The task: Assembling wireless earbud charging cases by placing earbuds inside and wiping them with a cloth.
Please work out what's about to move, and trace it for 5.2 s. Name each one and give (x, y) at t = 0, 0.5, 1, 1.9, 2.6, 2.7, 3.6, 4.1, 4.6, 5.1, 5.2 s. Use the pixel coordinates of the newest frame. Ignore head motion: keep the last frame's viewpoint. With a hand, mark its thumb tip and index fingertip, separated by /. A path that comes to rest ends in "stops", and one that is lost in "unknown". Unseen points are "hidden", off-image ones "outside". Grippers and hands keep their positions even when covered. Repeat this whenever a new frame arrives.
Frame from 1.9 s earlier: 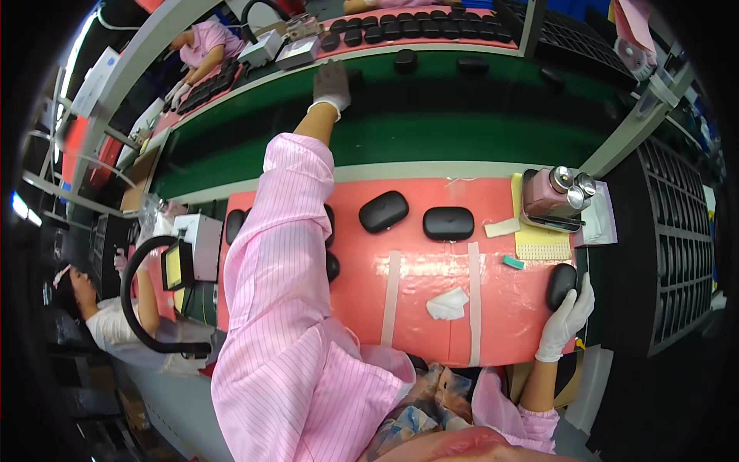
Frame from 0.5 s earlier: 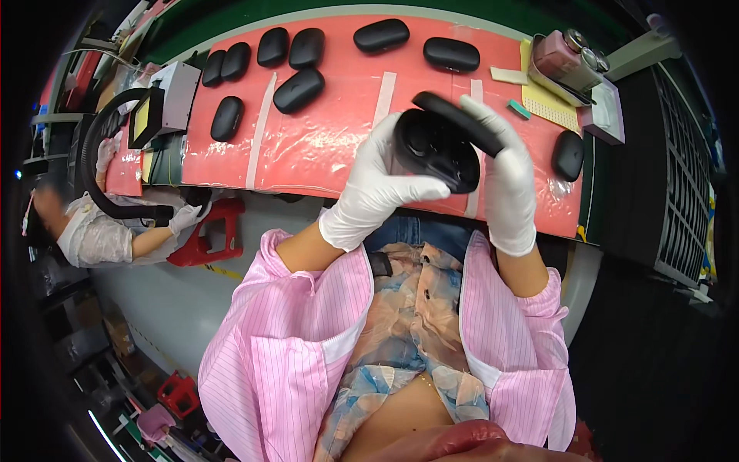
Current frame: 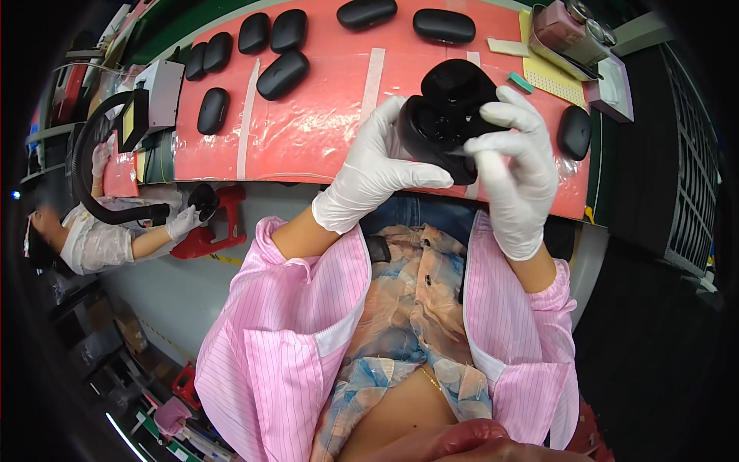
black earbud charging case: (446, 125) (418, 145) (329, 170) (198, 199) (229, 189) (240, 173) (351, 141) (369, 141) (386, 134) (397, 150) (398, 142)
small white cloth: (445, 106) (445, 106) (445, 106) (433, 116) (355, 128) (308, 139) (360, 120) (403, 120) (463, 84) (429, 112) (449, 104)
left hand: (448, 179)/(437, 107) (401, 110)/(438, 111) (228, 170)/(360, 124) (178, 209)/(185, 194) (177, 202)/(230, 145) (177, 184)/(256, 116) (295, 90)/(366, 91) (311, 94)/(386, 101) (364, 112)/(393, 106) (379, 128)/(411, 127) (395, 138)/(403, 109)
right hand: (476, 155)/(476, 142) (591, 178)/(593, 176) (511, 141)/(514, 121) (449, 124)/(436, 111) (384, 130)/(361, 122) (351, 137)/(317, 131) (402, 120)/(370, 112) (439, 116)/(402, 115) (463, 106)/(453, 88) (442, 125)/(427, 105) (452, 116)/(438, 98)

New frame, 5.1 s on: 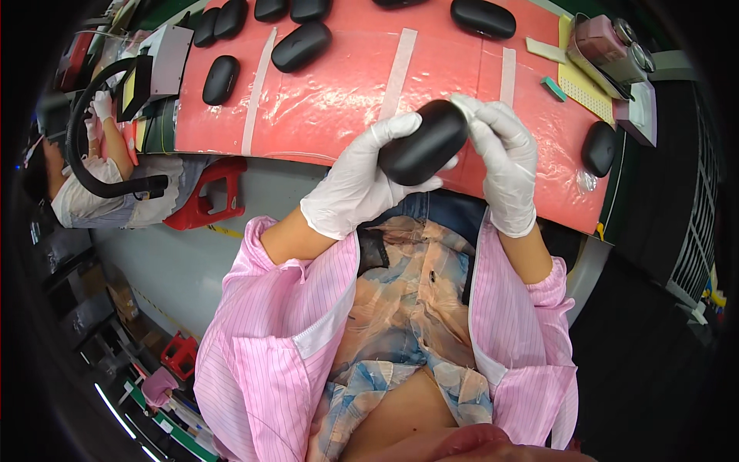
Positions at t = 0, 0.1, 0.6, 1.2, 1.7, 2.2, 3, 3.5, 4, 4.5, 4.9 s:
black earbud charging case: (423, 142) (425, 133) (420, 140) (417, 132) (423, 139) (418, 139) (409, 114) (425, 106) (397, 96) (430, 84) (420, 83)
small white cloth: (463, 106) (485, 101) (461, 128) (468, 112) (425, 169) (479, 120) (488, 120) (492, 121) (610, 21) (432, 92) (416, 165)
left hand: (408, 116)/(440, 118) (425, 130)/(433, 98) (426, 147)/(401, 69) (431, 154)/(411, 74) (359, 78)/(437, 103) (385, 89)/(435, 99) (368, 48)/(483, 60) (376, 45)/(462, 71) (357, 33)/(442, 47) (385, 19)/(459, 40) (370, 24)/(451, 41)
right hand: (473, 122)/(460, 98) (486, 114)/(473, 93) (451, 141)/(440, 113) (466, 128)/(460, 96) (455, 168)/(424, 153) (487, 151)/(466, 122) (522, 157)/(529, 121) (522, 143)/(535, 123) (618, 50)/(611, 33) (479, 104)/(438, 85) (449, 167)/(413, 163)

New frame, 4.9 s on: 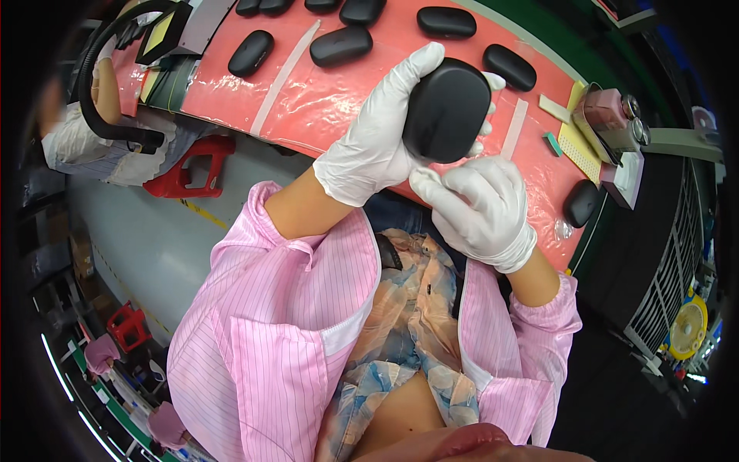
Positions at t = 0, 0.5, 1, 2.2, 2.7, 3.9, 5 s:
black earbud charging case: (447, 111) (459, 114) (454, 114) (449, 115) (446, 114) (435, 186) hidden
small white cloth: (425, 182) (477, 169) stops
black tweezers: hidden (605, 144) hidden (593, 151) (593, 157) (634, 164) (603, 142)
left hand: (423, 47)/(482, 82) (441, 40)/(512, 90) (433, 40)/(510, 89) (428, 44)/(494, 86) (431, 45)/(488, 82) (428, 185)/(469, 156) unknown
right hand: (451, 191)/(425, 179) (613, 168)/(623, 156) (630, 173)/(632, 168) (591, 146)/(590, 148) (583, 153)/(588, 149) (631, 153)/(626, 145) (495, 90)/(494, 76)

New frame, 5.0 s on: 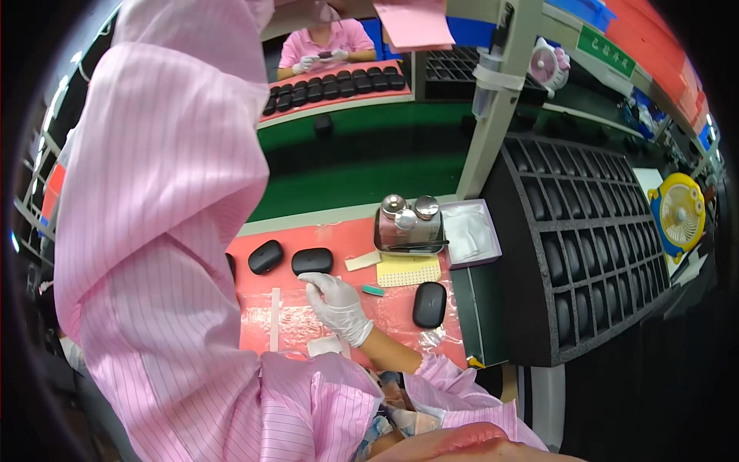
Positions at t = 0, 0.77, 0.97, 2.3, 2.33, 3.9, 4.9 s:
black earbud charging case: (323, 124) (323, 124) (319, 139) (283, 336) (280, 338) (206, 381) (185, 381)
left hand: outside (346, 110)/(372, 97) (317, 148)/(331, 123) (285, 349)/(285, 317) (285, 351)/(284, 318) (191, 376)/(218, 368) (172, 380)/(189, 369)
right hand: (309, 287)/(304, 278) (315, 279)/(309, 271) (320, 279)/(314, 271) (298, 357)/(291, 323) (298, 357)/(291, 324) (334, 349)/(325, 341) (337, 350)/(325, 342)

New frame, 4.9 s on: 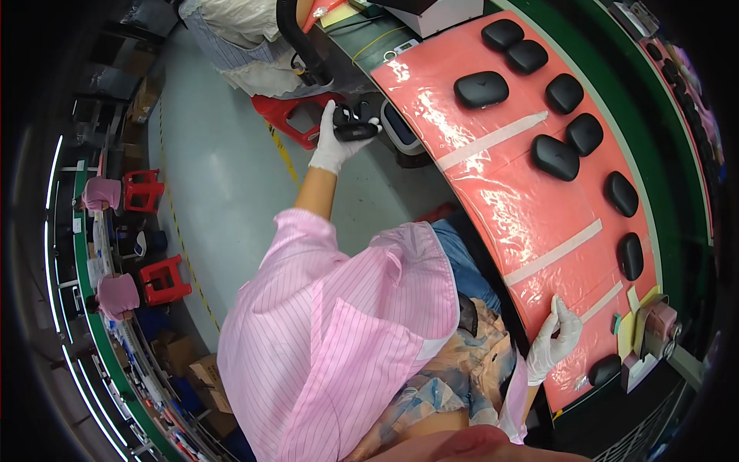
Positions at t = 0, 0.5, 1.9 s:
black earbud charging case: (354, 122) (546, 244) (548, 275)
small white cloth: (557, 306) (547, 273) (593, 286)
left hand: (326, 101)/(358, 106) (546, 217)/(583, 204) (559, 245)/(566, 264)
right hand: (555, 311)/(560, 297) (557, 282)/(551, 266) (578, 294)/(590, 274)

